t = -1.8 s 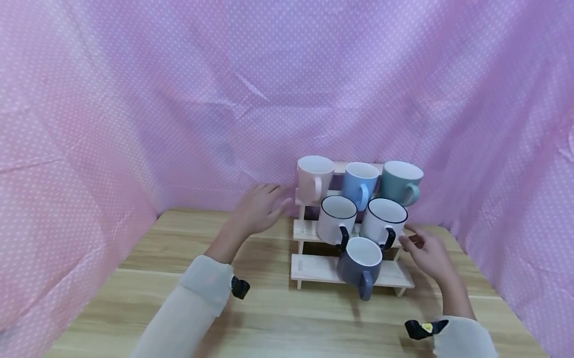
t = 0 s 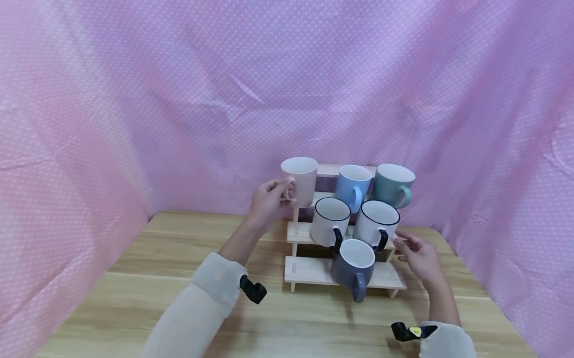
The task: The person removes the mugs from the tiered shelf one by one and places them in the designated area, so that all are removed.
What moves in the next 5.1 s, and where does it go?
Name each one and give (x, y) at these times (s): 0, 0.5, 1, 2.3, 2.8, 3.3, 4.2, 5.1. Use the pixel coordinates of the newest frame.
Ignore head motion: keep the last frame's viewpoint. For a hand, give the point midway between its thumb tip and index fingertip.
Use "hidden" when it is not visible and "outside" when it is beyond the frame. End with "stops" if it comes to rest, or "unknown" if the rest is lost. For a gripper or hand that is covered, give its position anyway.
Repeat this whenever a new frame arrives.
pink mug: (300, 180) (266, 171) (231, 186) (191, 209) stops
left hand: (290, 184) (254, 182) (217, 196) (179, 216) (178, 220) (165, 203) (219, 184) (286, 190)

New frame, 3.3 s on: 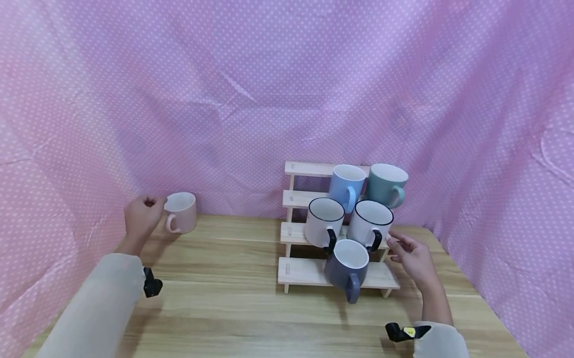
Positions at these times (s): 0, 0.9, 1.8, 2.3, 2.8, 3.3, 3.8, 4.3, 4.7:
left hand: (154, 204) (210, 185) (280, 190) (324, 197) (348, 202) (352, 201) (353, 198) stops

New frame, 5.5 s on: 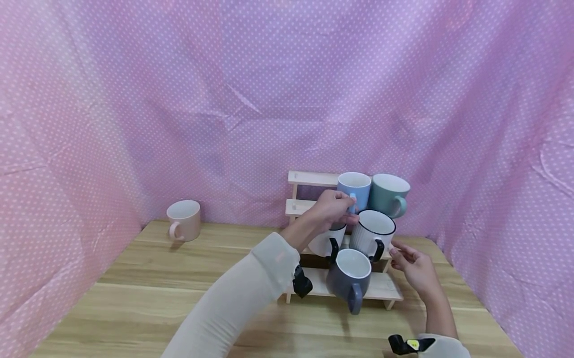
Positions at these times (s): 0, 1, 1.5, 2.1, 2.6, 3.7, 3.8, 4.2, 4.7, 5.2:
light blue mug: (354, 192) (338, 166) (305, 160) (260, 162) (238, 185) (221, 218) (220, 219) (218, 220) stops
left hand: (355, 202) (337, 178) (302, 171) (254, 176) (231, 196) (213, 228) (212, 230) (209, 232) (204, 234) (203, 233)

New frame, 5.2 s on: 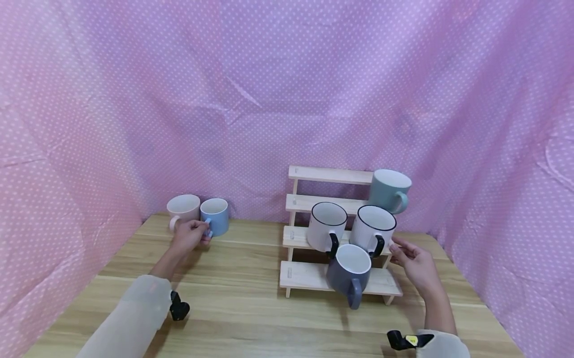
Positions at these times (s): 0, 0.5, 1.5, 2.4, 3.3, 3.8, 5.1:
left hand: (203, 227) (204, 229) (256, 188) (340, 182) (394, 201) (406, 207) (408, 202)

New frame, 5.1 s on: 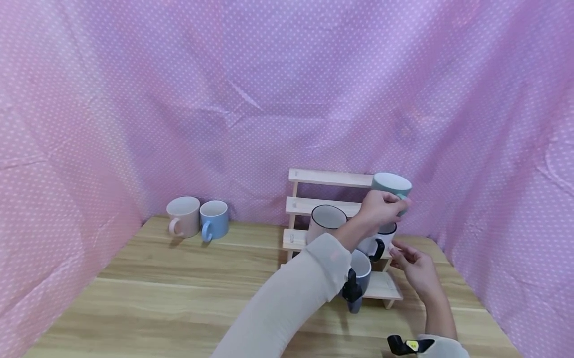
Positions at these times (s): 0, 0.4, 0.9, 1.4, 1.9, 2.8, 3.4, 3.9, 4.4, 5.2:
teal green mug: (391, 192) (392, 191) (395, 185) (396, 174) (364, 161) (277, 159) (255, 184) (250, 206) (244, 218) (241, 220)
left hand: (409, 205) (409, 204) (409, 198) (407, 187) (372, 174) (279, 171) (254, 193) (246, 213) (241, 227) (236, 233)

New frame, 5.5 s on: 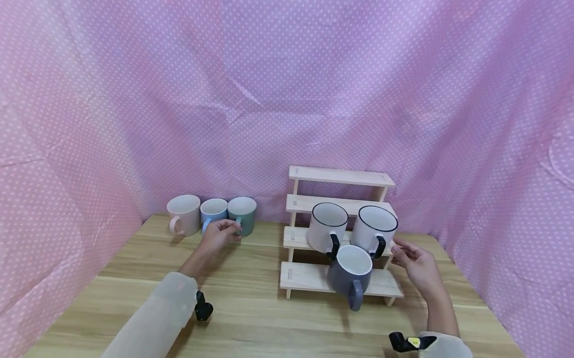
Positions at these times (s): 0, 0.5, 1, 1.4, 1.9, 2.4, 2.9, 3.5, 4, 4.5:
left hand: (235, 228) (235, 230) (233, 230) (241, 223) (281, 231) (309, 240) (331, 254) (336, 260) (327, 254) (315, 248)

